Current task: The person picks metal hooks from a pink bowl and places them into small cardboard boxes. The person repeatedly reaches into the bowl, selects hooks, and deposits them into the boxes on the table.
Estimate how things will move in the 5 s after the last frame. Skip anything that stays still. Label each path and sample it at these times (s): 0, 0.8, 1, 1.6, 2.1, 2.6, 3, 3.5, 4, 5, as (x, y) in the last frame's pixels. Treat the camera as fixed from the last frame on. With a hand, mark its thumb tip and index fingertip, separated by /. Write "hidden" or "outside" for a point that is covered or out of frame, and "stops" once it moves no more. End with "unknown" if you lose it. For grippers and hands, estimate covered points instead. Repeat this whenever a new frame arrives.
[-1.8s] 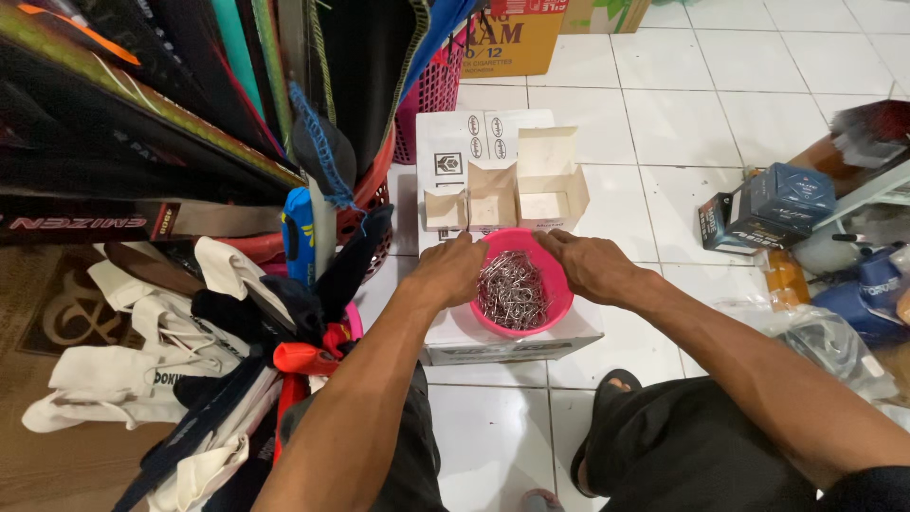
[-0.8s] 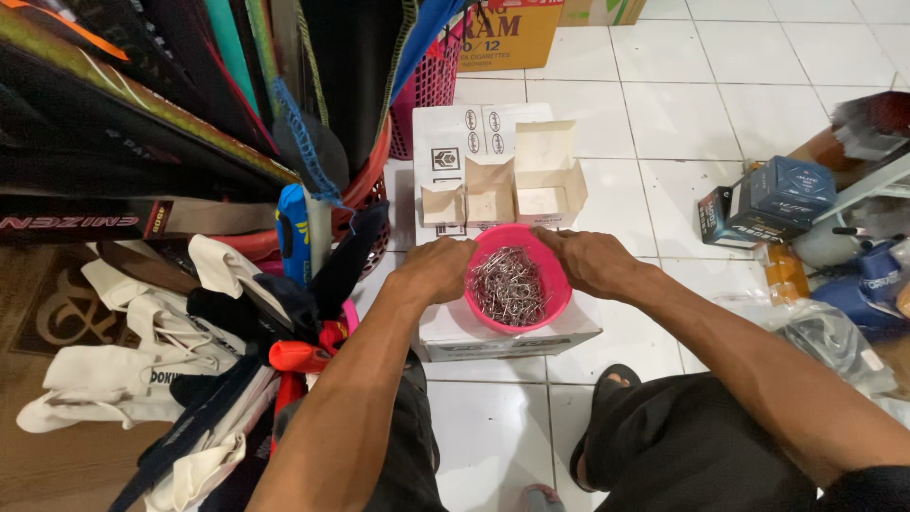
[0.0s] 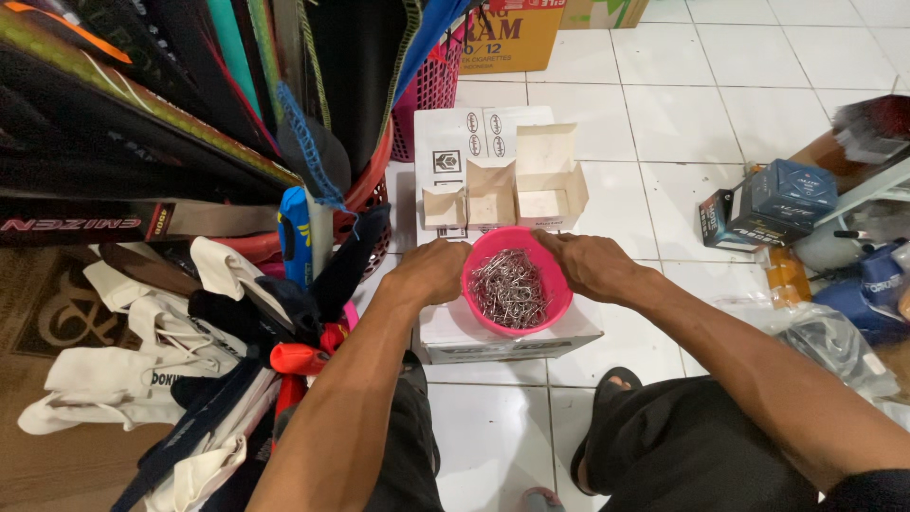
left hand: (449, 286)/(464, 278) (452, 288)/(460, 283) (447, 285)/(461, 277) (465, 263)/(470, 258) (455, 278)/(464, 272) (452, 282)/(462, 283) (457, 281)/(465, 277) (455, 279)/(466, 270) (457, 276)/(466, 266) (459, 280)/(467, 263)
right hand: (562, 268)/(535, 234) (564, 267)/(536, 233) (565, 267)/(537, 233) (562, 262)/(537, 230) (532, 275)/(508, 257) (525, 291)/(507, 275) (535, 276)/(520, 268) (517, 276)/(502, 270) (497, 290)/(494, 283) (531, 290)/(516, 280)

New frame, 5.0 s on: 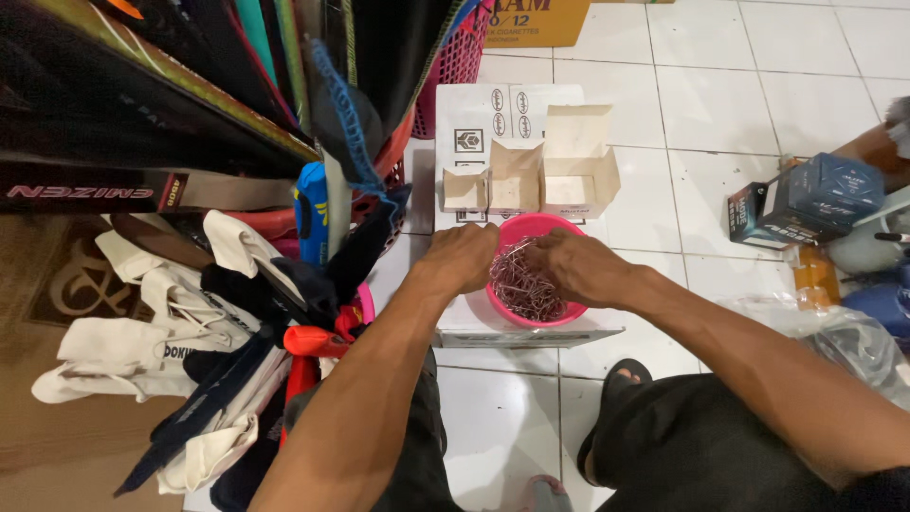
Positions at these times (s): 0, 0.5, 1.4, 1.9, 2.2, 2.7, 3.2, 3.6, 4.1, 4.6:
metal hook: hidden hidden (541, 242) (536, 241) (511, 223) hidden hidden hidden (468, 298) hidden
left hand: (476, 266)/(485, 248) (489, 252)/(497, 232) (533, 236)/(538, 237) (534, 228)/(530, 211) (502, 214)/(510, 198) (437, 257)/(451, 258) (461, 282)/(468, 285) (467, 284)/(471, 287) (464, 285)/(470, 283) (474, 294)/(475, 296)
right hand: (550, 279)/(534, 268) (560, 262)/(554, 257) (553, 269)/(545, 270) (544, 254)/(535, 252) (539, 244)/(531, 248) (525, 276)/(526, 269) (604, 255)/(598, 267) stops

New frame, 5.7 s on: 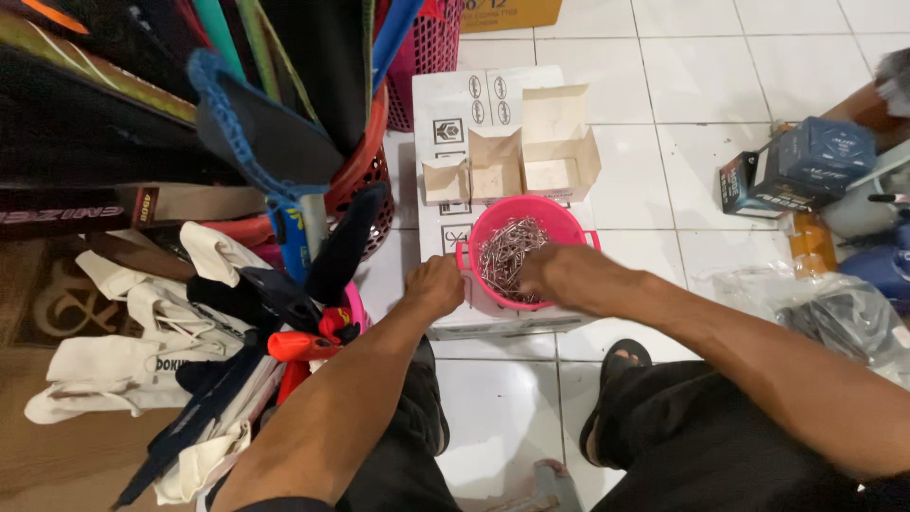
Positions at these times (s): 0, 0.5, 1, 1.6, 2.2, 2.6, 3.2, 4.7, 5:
left hand: (457, 280)/(454, 279) (458, 284)/(457, 281) (434, 258)/(433, 260) (466, 246)/(462, 246) (474, 249)/(468, 244) (502, 230)/(509, 233) (471, 213)/(471, 221) (512, 230)/(529, 229) (502, 248)/(519, 230)
right hand: (530, 292)/(530, 289) (537, 256)/(525, 256) (548, 245)/(540, 256) (507, 247)/(507, 245) (505, 243)/(504, 246) (522, 240)/(521, 250) (503, 270)/(509, 268) (553, 257)/(549, 254) (534, 265)/(532, 257)

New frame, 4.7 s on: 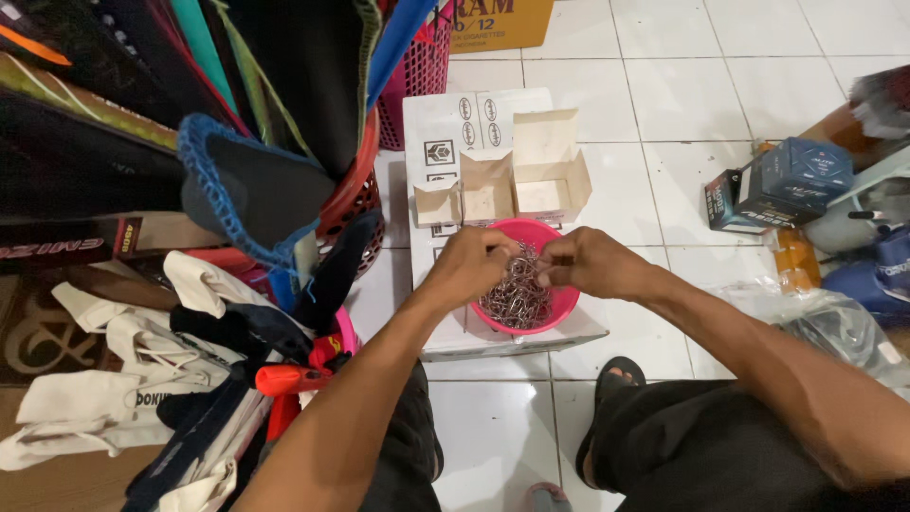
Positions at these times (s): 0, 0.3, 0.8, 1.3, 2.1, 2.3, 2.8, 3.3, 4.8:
metal hook: (532, 266) (519, 264) (524, 248) (547, 181) hidden hidden hidden hidden hidden
metal hook: hidden hidden hidden hidden (500, 220) (509, 219) (540, 193) (550, 184) hidden
left hand: (505, 255)/(522, 253) (495, 273)/(512, 255) (502, 278)/(512, 268) (489, 236)/(505, 224) (484, 215)/(493, 200) (486, 215)/(495, 201) (490, 231)/(495, 226) (465, 235)/(468, 237) (467, 246)/(469, 254)
right hand: (547, 280)/(543, 278) (528, 289)/(525, 281) (534, 267)/(530, 264) (568, 187)/(571, 193) (518, 236)/(507, 244) (528, 225)/(518, 226) (561, 207)/(557, 201) (568, 187)/(570, 190) (512, 270)/(507, 267)

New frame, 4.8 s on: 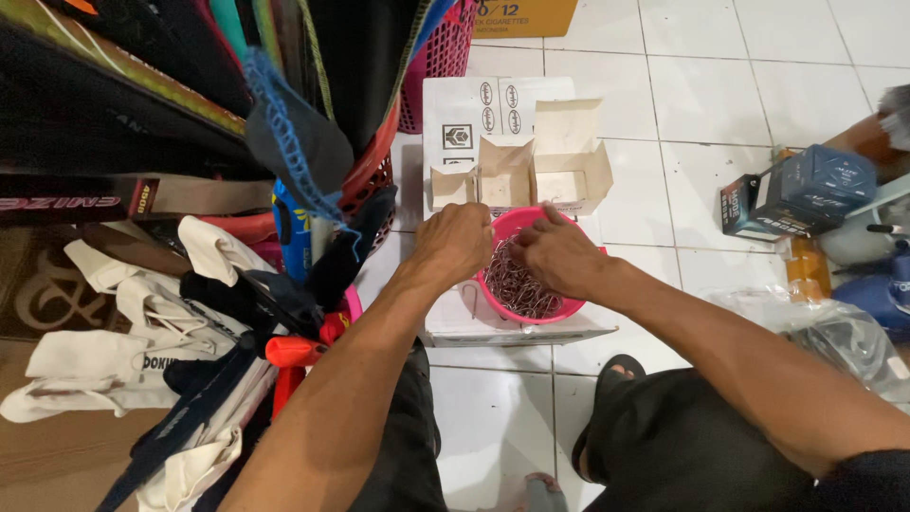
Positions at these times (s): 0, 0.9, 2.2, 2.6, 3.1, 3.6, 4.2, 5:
metal hook: hidden (540, 231) (524, 231) (520, 228) (574, 178) hidden hidden hidden
left hand: (483, 230)/(485, 239) (523, 246)/(536, 243) (502, 229)/(511, 221) (506, 225)/(517, 215) (502, 225)/(509, 224) (491, 230)/(492, 238) (497, 258)/(493, 276) (506, 274)/(498, 276)
right hand: (525, 259)/(520, 256) (556, 230)/(549, 232) (536, 242)/(535, 241) (539, 240)/(540, 245) (602, 187)/(597, 187) (590, 178)/(591, 164) (550, 258)/(547, 252) (540, 264)/(529, 253)

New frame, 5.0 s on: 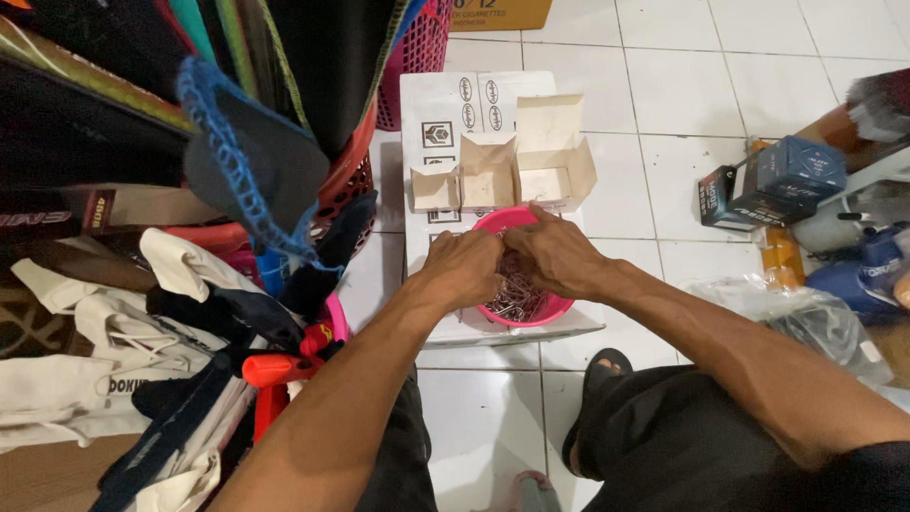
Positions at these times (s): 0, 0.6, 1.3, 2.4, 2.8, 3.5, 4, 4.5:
metal hook: hidden hidden (534, 258) (459, 305) (435, 320) hidden hidden hidden
left hand: (495, 278)/(486, 279) (490, 277)/(488, 278) (524, 279)/(534, 268) (465, 290)/(470, 293) (433, 299)/(437, 305) (431, 293)/(435, 287) (437, 288)/(434, 278) (440, 293)/(438, 285)
right hand: (527, 265)/(516, 254) (543, 270)/(544, 270) (546, 239)/(545, 251) (534, 257)/(534, 245) (517, 408)/(511, 408) (524, 389)/(516, 390) (533, 268)/(522, 270) (532, 256)/(529, 265)

